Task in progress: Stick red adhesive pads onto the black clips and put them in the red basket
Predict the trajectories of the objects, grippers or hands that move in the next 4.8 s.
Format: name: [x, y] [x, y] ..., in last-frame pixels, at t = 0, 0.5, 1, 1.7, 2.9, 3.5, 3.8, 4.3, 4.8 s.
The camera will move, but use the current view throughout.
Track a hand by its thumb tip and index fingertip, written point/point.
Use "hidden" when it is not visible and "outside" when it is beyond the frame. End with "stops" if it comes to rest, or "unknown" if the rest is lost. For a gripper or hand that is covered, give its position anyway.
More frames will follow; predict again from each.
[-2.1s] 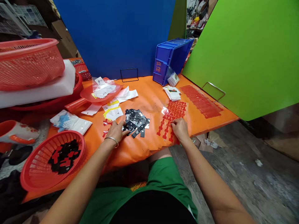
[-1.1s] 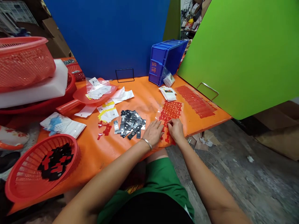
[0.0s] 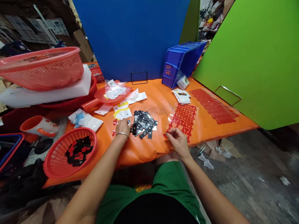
black clip: [129, 125] [137, 139] [146, 141] [145, 142] [147, 142] [146, 141] [146, 141] [147, 142] [125, 144]
red adhesive pad: [167, 133] [156, 140] [149, 141] [148, 141] [147, 141] [147, 141] [147, 141] [148, 142] hidden
left hand: [131, 124]/[129, 124] [135, 134]/[137, 133] [146, 147]/[146, 140] [147, 146]/[147, 141] [148, 143]/[147, 142] stops
right hand: [166, 133]/[169, 134] [154, 140]/[158, 139] [147, 142]/[150, 141] [146, 142]/[149, 142] [150, 139]/[149, 140] [149, 139]/[148, 140] [149, 139]/[151, 133] [149, 135]/[150, 143] [150, 137]/[149, 140]

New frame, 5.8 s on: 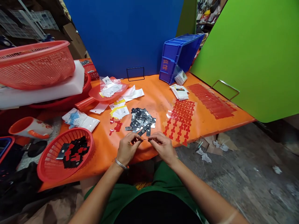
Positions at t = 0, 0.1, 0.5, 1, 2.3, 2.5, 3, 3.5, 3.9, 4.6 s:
black clip: [145, 139] [145, 137] [145, 142] [153, 139] [173, 122] [173, 122] [153, 141] stops
red adhesive pad: hidden hidden hidden hidden [190, 127] [195, 124] [157, 140] [155, 140] stops
left hand: [141, 139]/[140, 138] [142, 139]/[139, 136] [147, 141]/[146, 141] [157, 137]/[154, 137] [175, 122]/[174, 121] [177, 122]/[176, 121] [155, 145]/[155, 140] [154, 145]/[155, 140] [154, 145]/[155, 140] [155, 143]/[155, 140]
right hand: [151, 139]/[148, 136] [153, 140]/[148, 139] [149, 151]/[145, 147] [190, 127]/[187, 127] [193, 123]/[194, 125] [195, 122]/[198, 124] [157, 140]/[160, 140] [153, 141]/[156, 140] [154, 141]/[156, 140] [156, 141]/[155, 141]

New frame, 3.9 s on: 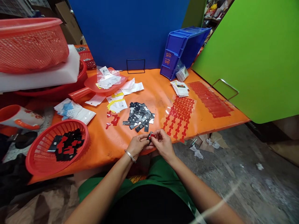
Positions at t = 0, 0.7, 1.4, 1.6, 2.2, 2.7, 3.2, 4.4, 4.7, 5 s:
black clip: hidden hidden hidden hidden hidden hidden [136, 120] [158, 122] [163, 114] [166, 110]
left hand: [152, 141]/[153, 135] [153, 138]/[153, 136] [152, 139]/[153, 136] [152, 139]/[153, 135] [154, 139]/[154, 137] [65, 129]/[63, 122] [126, 133]/[127, 131] [162, 122]/[158, 121] [166, 115]/[163, 114] [168, 110]/[168, 108]
right hand: [152, 137]/[154, 136] [154, 137]/[153, 137] [154, 133]/[154, 134] [153, 133]/[154, 134] [154, 128]/[154, 136] [144, 125]/[142, 127] [142, 118]/[140, 122] [177, 112]/[175, 112] stops

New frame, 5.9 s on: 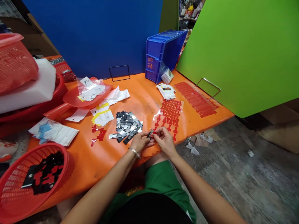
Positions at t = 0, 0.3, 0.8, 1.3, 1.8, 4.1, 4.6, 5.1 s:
black clip: [150, 134] [150, 134] [149, 135] [150, 135] [150, 134] [11, 180] stops
left hand: [153, 139]/[152, 134] [152, 140]/[153, 134] [152, 140]/[152, 134] [153, 139]/[153, 134] [151, 136]/[151, 134] [75, 153]/[71, 144] [138, 138]/[140, 132] [143, 140]/[145, 134]
right hand: [154, 134]/[156, 133] [153, 134]/[155, 133] [152, 133]/[154, 133] [152, 134]/[154, 133] [153, 134]/[152, 134] [157, 132]/[155, 132] [154, 149]/[156, 133] [165, 146]/[161, 145]

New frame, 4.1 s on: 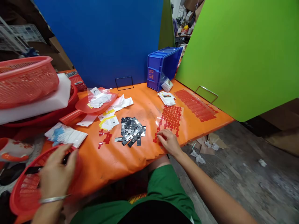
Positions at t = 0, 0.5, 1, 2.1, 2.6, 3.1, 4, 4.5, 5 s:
sheet of red adhesive pads: [169, 124] [168, 125] [169, 126] [164, 135] [163, 135] [164, 135] [161, 134] stops
black clip: [120, 139] [120, 139] [120, 139] [120, 139] [120, 139] [120, 139] [114, 143] [127, 153] [136, 151]
red adhesive pad: hidden hidden hidden hidden [163, 133] [169, 130] [143, 150] [140, 152] [139, 150]
left hand: [86, 152]/[84, 144] [142, 142]/[143, 136] [146, 143]/[148, 137] [158, 136]/[160, 136] [158, 139]/[160, 134] [159, 140]/[160, 133] [113, 143]/[114, 139] [127, 155]/[127, 154] [139, 155]/[139, 151]
right hand: [159, 135]/[157, 135] [157, 152]/[158, 137] [167, 148]/[163, 148] [165, 133]/[165, 133] [165, 133]/[164, 133] [168, 130]/[169, 130] [142, 149]/[146, 147] [140, 150]/[144, 148] [138, 151]/[141, 150]

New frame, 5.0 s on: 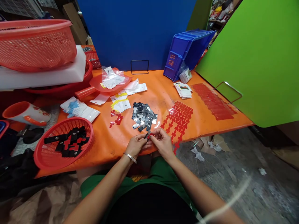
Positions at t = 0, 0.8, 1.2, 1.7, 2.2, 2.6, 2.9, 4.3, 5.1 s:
left hand: [150, 139]/[150, 136] [149, 140]/[151, 135] [150, 140]/[151, 136] [150, 138]/[150, 136] [150, 138]/[151, 136] [150, 138]/[150, 137] [151, 138]/[151, 136] [130, 141]/[132, 141] [131, 138]/[132, 138]
right hand: [151, 135]/[153, 135] [149, 135]/[152, 135] [149, 135]/[152, 135] [152, 136]/[150, 136] [152, 133]/[151, 134] [151, 133]/[157, 126] [150, 131]/[151, 138] [140, 122]/[140, 123] [153, 140]/[149, 139]

